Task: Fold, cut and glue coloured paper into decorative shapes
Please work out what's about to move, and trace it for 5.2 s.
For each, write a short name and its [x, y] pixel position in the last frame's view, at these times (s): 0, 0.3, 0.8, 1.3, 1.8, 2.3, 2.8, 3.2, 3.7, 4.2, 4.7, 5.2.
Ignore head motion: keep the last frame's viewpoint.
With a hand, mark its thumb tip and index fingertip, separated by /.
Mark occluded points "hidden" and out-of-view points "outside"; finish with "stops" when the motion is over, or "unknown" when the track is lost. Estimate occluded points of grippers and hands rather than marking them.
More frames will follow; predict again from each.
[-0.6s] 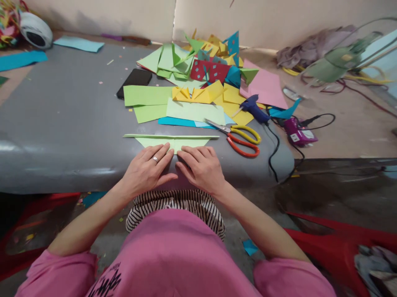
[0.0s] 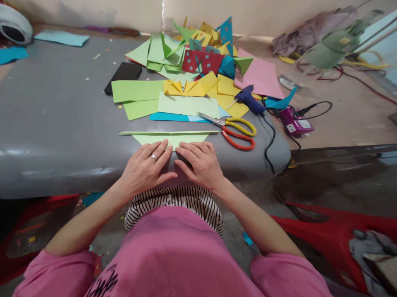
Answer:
left hand: [175, 172]/[174, 146] [176, 174]/[174, 146] [177, 175]/[176, 147] [178, 175]/[175, 147] [181, 174]/[178, 146] [181, 170]/[174, 142] [181, 172]/[178, 144] [191, 181]/[181, 144] [187, 174]/[181, 142] [180, 177]/[178, 147] [184, 180]/[179, 148] [185, 179]/[179, 147]
right hand: [176, 160]/[174, 150] [176, 161]/[174, 149] [176, 164]/[174, 149] [171, 167]/[172, 150] [174, 167]/[178, 149] [176, 164]/[181, 148] [178, 163]/[178, 149] [181, 139]/[177, 130] [180, 138]/[177, 134] [181, 154]/[178, 147] [179, 141]/[181, 142] [175, 139]/[174, 135]

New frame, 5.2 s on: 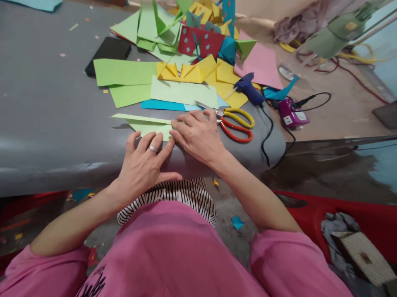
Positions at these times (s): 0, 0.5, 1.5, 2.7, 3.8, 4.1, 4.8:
folded light green paper shape: [164, 127] [162, 127] [164, 131] [166, 139] [160, 123] stops
left hand: [180, 173]/[174, 139] [183, 178]/[174, 141] [155, 134]/[155, 132] [146, 155]/[161, 162] [156, 111]/[152, 117] [153, 111]/[151, 117] [153, 113]/[146, 119]
right hand: [170, 130]/[169, 126] [169, 138]/[164, 126] [178, 126]/[178, 132] [186, 146]/[183, 154] [164, 110]/[168, 118] [168, 108]/[165, 106] [169, 134]/[173, 132]

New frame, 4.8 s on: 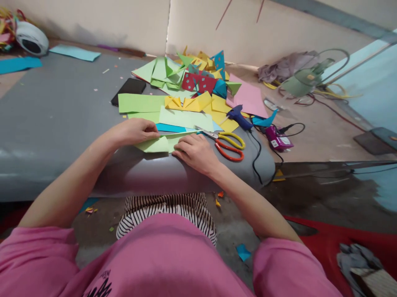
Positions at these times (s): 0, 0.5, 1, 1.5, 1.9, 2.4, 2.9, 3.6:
folded light green paper shape: [166, 143] [167, 152] [163, 147] [231, 78] [243, 79] stops
left hand: [160, 134]/[153, 138] [157, 144]/[160, 142] [165, 143]/[164, 143] [143, 107]/[143, 105] [153, 117]/[150, 111] [154, 120]/[151, 118] stops
right hand: [172, 151]/[176, 150] [170, 164]/[174, 154] [169, 152]/[162, 139] [244, 67]/[245, 58] [172, 98]/[171, 101] [188, 89]/[189, 92] [166, 91]/[176, 87] [174, 77]/[176, 79]

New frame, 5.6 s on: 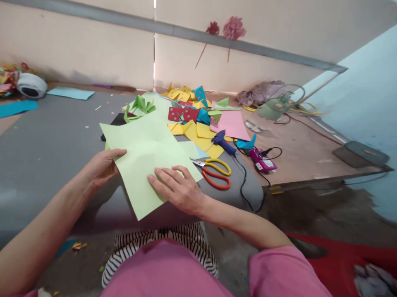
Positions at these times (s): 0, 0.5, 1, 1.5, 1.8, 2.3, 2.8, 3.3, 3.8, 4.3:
large light green paper sheet: [149, 161] [149, 159] [137, 171] [146, 168] [146, 168] [146, 167] [146, 167] [144, 166] [146, 164] [151, 164]
left hand: [130, 151]/[135, 147] [142, 197]/[142, 167] [138, 190]/[128, 198] [136, 174]/[128, 179] [134, 173]/[126, 179] [136, 171]/[127, 174] [135, 172]/[127, 175] [137, 170]/[130, 174] [137, 174]/[155, 168] [155, 182]/[159, 169]
right hand: [162, 186]/[149, 179] [173, 188]/[164, 190] [187, 188]/[187, 189] [187, 186]/[190, 180] [189, 190]/[191, 184] [190, 189]/[192, 190] [190, 191]/[185, 185] [191, 190]/[187, 186] [198, 196]/[196, 190] [197, 195]/[196, 197]

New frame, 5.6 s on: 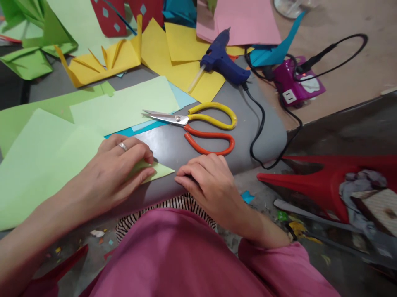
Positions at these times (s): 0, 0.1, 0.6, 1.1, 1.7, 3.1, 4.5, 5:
large light green paper sheet: [59, 165] [58, 165] [58, 163] [60, 161] [63, 159] [73, 163] [72, 165] [64, 169]
left hand: [151, 167]/[149, 166] [151, 164]/[149, 164] [151, 164]/[149, 168] [151, 163]/[150, 166] [152, 165]/[150, 166] [106, 163]/[83, 134] [117, 171]/[82, 136] [115, 165]/[80, 134]
right hand: [178, 174]/[181, 178] [178, 173]/[181, 179] [172, 183]/[163, 169] [171, 186]/[165, 170] [172, 187]/[169, 176] [171, 178]/[171, 171] [170, 176]/[171, 169] [107, 219]/[101, 184]

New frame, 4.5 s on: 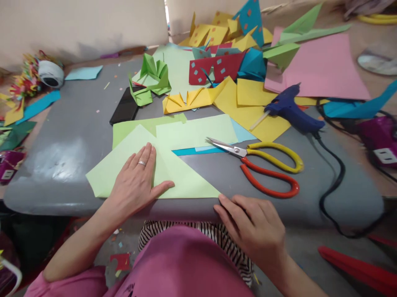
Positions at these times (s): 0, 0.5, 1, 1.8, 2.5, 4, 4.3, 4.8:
large light green paper sheet: [148, 167] [142, 167] [142, 165] [145, 166] [139, 169] [152, 178] [157, 186] [144, 170]
left hand: [172, 181]/[156, 147] [172, 175]/[154, 145] [169, 173]/[155, 144] [137, 167]/[134, 145] [143, 227]/[126, 184] [154, 221]/[149, 186] [149, 220]/[151, 180] [152, 223]/[152, 195]
right hand: [218, 202]/[220, 196] [159, 219]/[165, 187] [166, 206]/[169, 182] [165, 207]/[174, 178] [168, 203]/[170, 177] [185, 241]/[166, 238] [185, 223]/[170, 220] [146, 180]/[163, 179]

